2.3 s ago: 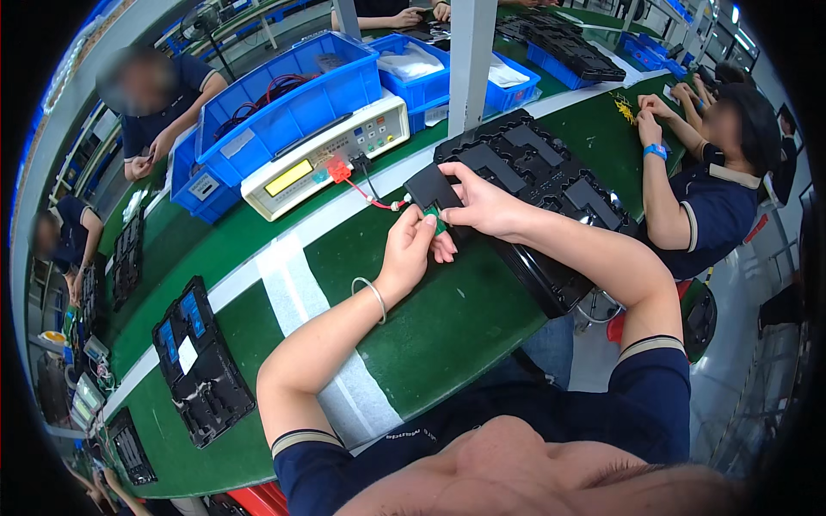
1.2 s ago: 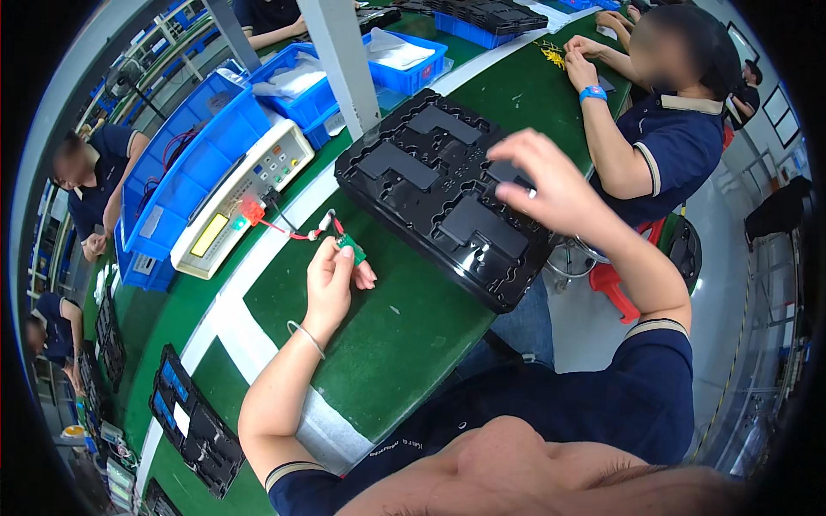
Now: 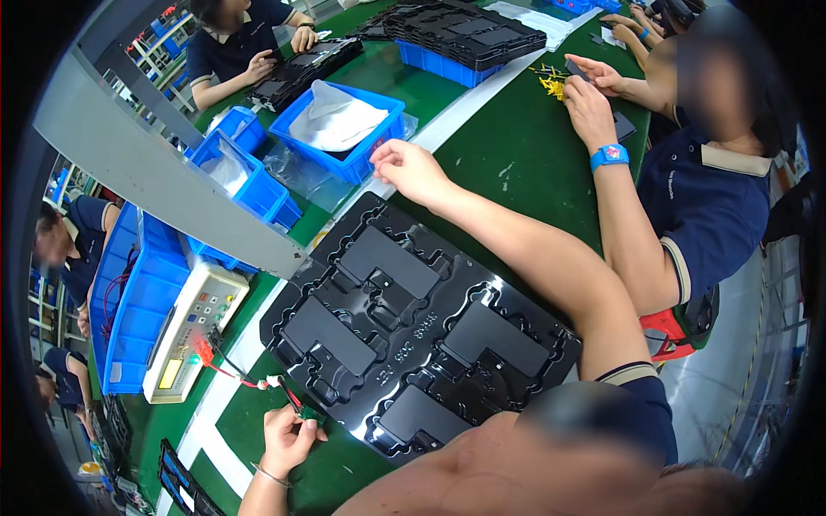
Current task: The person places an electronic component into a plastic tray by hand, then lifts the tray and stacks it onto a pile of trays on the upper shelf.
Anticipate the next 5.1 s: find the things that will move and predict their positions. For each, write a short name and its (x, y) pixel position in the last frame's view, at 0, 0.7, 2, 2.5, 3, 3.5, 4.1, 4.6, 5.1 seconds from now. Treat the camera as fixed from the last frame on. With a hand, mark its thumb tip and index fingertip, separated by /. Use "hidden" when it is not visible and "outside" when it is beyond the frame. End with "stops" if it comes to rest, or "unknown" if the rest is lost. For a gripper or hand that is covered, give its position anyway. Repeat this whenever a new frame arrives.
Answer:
right hand: (378, 169)/(376, 168) (374, 191)/(365, 192) (382, 195)/(367, 193) (372, 199)/(368, 195) (371, 199)/(369, 195) (377, 193)/(366, 187) (380, 188)/(373, 180) (384, 193)/(373, 189) (391, 195)/(373, 189)

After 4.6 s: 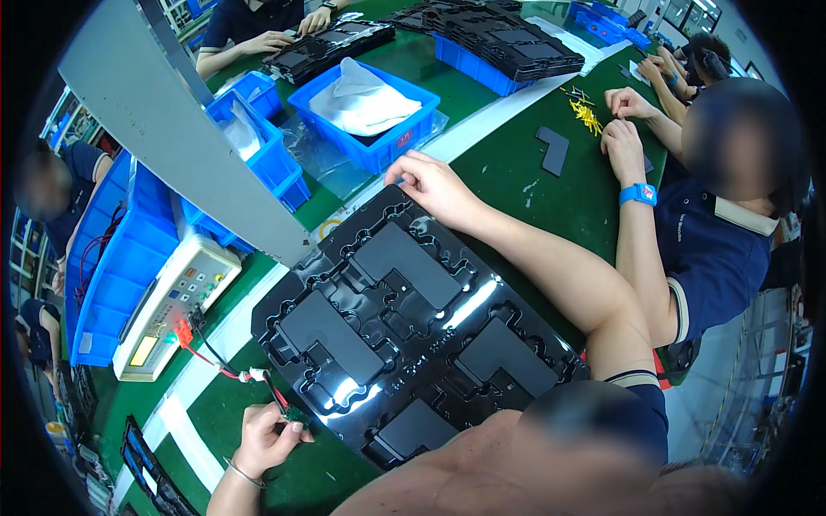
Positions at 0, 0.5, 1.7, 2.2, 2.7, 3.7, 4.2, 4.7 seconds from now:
right hand: (403, 187)/(393, 181) (410, 190)/(393, 181) (422, 173)/(407, 161) (421, 174)/(406, 163) (414, 168)/(405, 153) (412, 169)/(403, 155) stops

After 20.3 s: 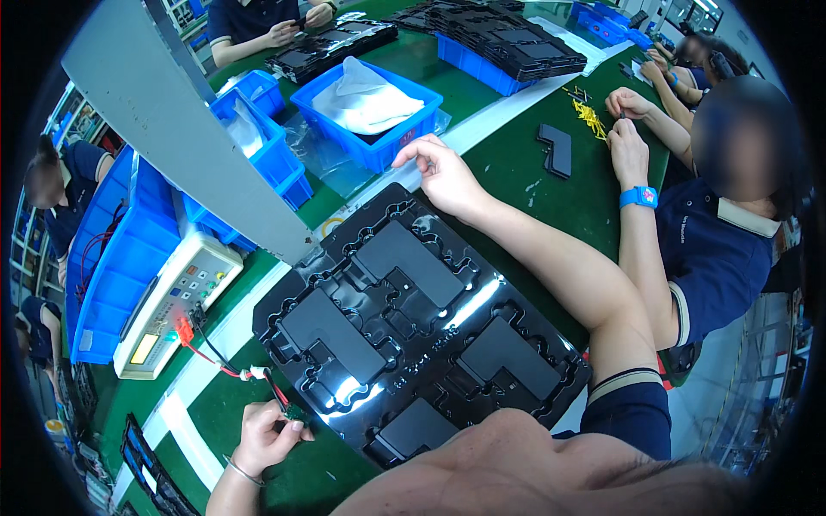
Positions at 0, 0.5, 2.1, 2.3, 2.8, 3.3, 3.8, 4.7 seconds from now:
right hand: (428, 179)/(400, 170) (432, 179)/(399, 173) (421, 178)/(396, 176) (422, 180)/(397, 183) (414, 180)/(393, 172) (410, 175)/(397, 179) (405, 185)/(398, 185) (394, 178)/(391, 183)

